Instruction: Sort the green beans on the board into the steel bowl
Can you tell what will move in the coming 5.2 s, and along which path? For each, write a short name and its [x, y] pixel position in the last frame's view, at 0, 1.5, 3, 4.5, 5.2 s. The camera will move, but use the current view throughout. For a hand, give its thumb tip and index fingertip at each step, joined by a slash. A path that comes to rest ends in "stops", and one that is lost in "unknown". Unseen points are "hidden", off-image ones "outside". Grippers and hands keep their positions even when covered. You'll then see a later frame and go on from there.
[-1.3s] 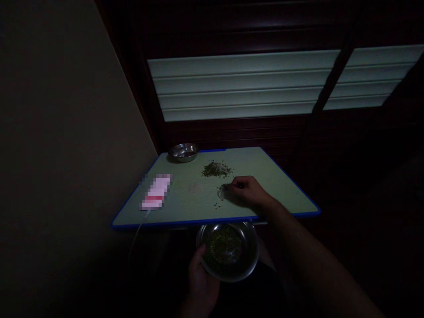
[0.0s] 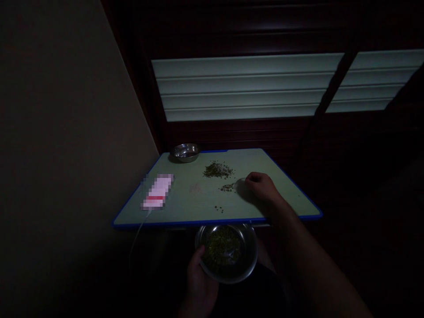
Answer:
clear plastic scraper: [240, 185] [235, 187] [224, 195] [216, 200] [219, 211]
right hand: [246, 181]/[246, 184] [239, 185]/[242, 187] [232, 195]/[233, 197] [222, 198]/[220, 195] [224, 210]/[223, 208]

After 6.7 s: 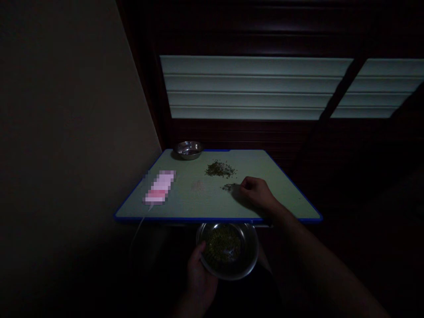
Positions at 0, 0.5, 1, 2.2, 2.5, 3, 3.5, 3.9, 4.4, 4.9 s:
clear plastic scraper: [237, 190] [224, 190] [212, 190] [233, 184] [232, 185] [232, 186] stops
right hand: [240, 189]/[242, 191] [229, 190]/[231, 191] [217, 189]/[219, 191] [238, 184]/[236, 187] [237, 184]/[236, 187] stops

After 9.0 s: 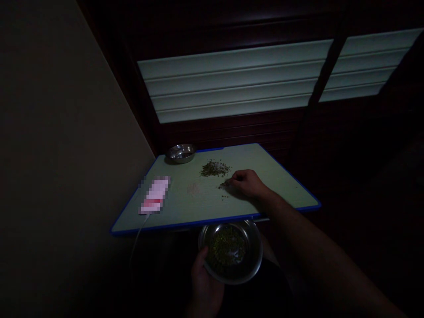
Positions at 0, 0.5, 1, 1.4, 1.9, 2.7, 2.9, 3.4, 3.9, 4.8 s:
right hand: [231, 182]/[231, 185] [228, 184]/[228, 186] [226, 185]/[225, 187] [226, 185]/[227, 188] [230, 181]/[230, 184] [227, 183]/[226, 185] [227, 185]/[227, 188] [229, 182]/[230, 185] [227, 183]/[227, 186] [223, 184]/[223, 186]

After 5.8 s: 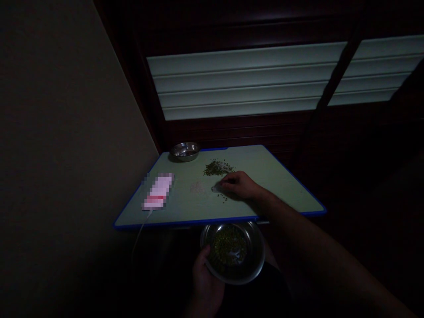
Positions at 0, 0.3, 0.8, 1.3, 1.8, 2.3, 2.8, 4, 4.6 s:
clear plastic scraper: [217, 187] [219, 191] [225, 187] [227, 186] [223, 186] [224, 186] [225, 184] [220, 184] [215, 181]
right hand: [221, 186]/[219, 187] [221, 190]/[221, 190] [228, 184]/[233, 186] [231, 184]/[233, 187] [227, 183]/[229, 187] [229, 183]/[230, 186] [231, 181]/[231, 184] [226, 182]/[226, 185] [220, 182]/[218, 179]

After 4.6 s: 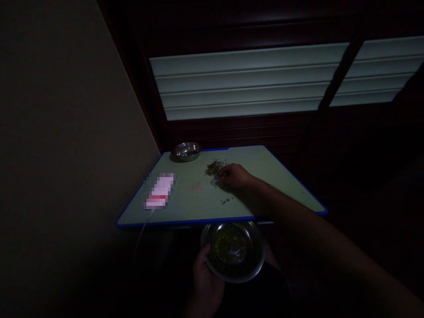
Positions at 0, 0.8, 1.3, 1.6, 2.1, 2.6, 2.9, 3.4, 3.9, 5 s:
clear plastic scraper: [216, 181] [219, 194] [218, 197] [232, 193] [225, 203] [228, 214] [224, 200] [237, 178] [233, 181] [233, 184]
right hand: [221, 182]/[219, 179] [223, 192]/[219, 190] [222, 193]/[219, 191] [236, 192]/[235, 190] [223, 201]/[223, 198] [223, 214]/[220, 210] [227, 196]/[226, 193] [243, 173]/[242, 175] [238, 179]/[239, 181] [237, 184]/[241, 186]

